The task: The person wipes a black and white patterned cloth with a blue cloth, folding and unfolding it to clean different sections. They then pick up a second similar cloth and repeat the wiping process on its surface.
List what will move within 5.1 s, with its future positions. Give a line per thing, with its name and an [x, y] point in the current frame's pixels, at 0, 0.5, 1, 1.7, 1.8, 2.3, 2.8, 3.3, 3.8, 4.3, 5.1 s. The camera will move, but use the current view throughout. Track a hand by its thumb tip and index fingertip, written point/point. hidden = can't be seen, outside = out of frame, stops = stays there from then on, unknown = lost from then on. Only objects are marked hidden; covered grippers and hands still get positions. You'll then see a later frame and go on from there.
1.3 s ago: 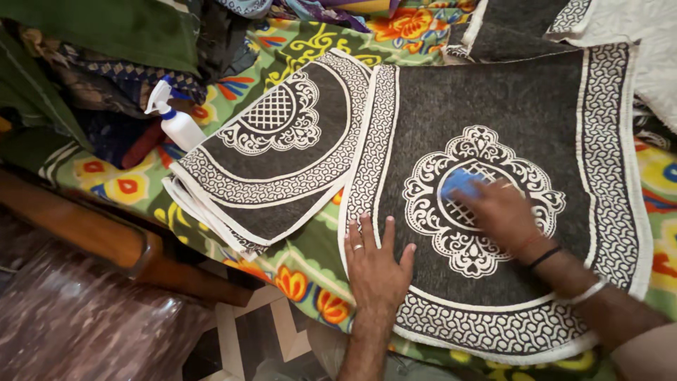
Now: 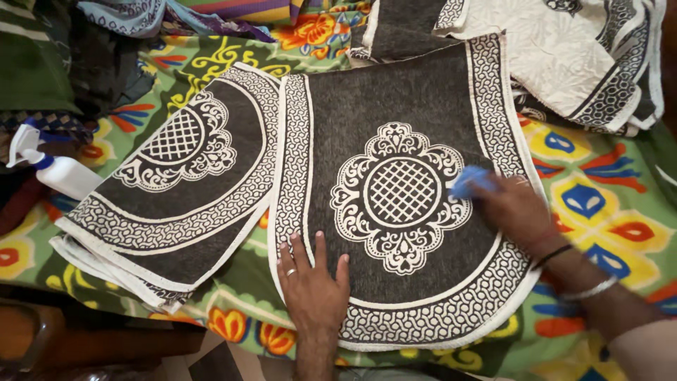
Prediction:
blue wiping cloth: [471, 182] [409, 240] [429, 220] [452, 239] [453, 235] [541, 199] [525, 213] [553, 207] [603, 268] [408, 227] [517, 193]
left hand: [343, 256]/[317, 233] [341, 256]/[315, 234] [343, 256]/[317, 234] [341, 256]/[314, 234] [339, 256]/[313, 233] [315, 240]/[296, 226] [279, 192]/[275, 198] [266, 186]/[272, 191] [255, 241]/[256, 249] [384, 234]/[375, 213] [389, 249]/[365, 218]
right hand: [480, 202]/[464, 188] [434, 262]/[406, 251] [450, 246]/[422, 229] [473, 275]/[441, 255] [475, 268]/[445, 252] [529, 204]/[566, 214] [521, 188]/[522, 177] [540, 179]/[534, 179] [590, 211]/[583, 204] [424, 232]/[420, 214] [519, 199]/[524, 183]

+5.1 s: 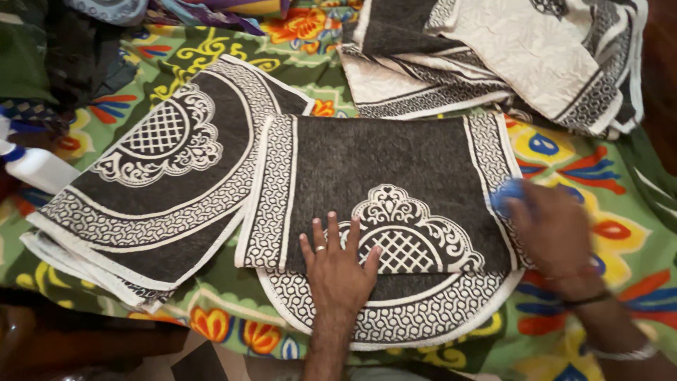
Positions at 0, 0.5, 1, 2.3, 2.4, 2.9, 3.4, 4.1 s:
blue wiping cloth: [508, 196] [459, 207] [409, 232] [389, 216] [390, 214] [429, 160] [451, 156] [444, 149]
right hand: [509, 202]/[514, 186] [475, 211]/[469, 204] [401, 259]/[393, 239] [386, 239]/[377, 217] [390, 231]/[382, 212] [440, 172]/[437, 161] [454, 167]/[450, 156] [452, 156]/[442, 146]

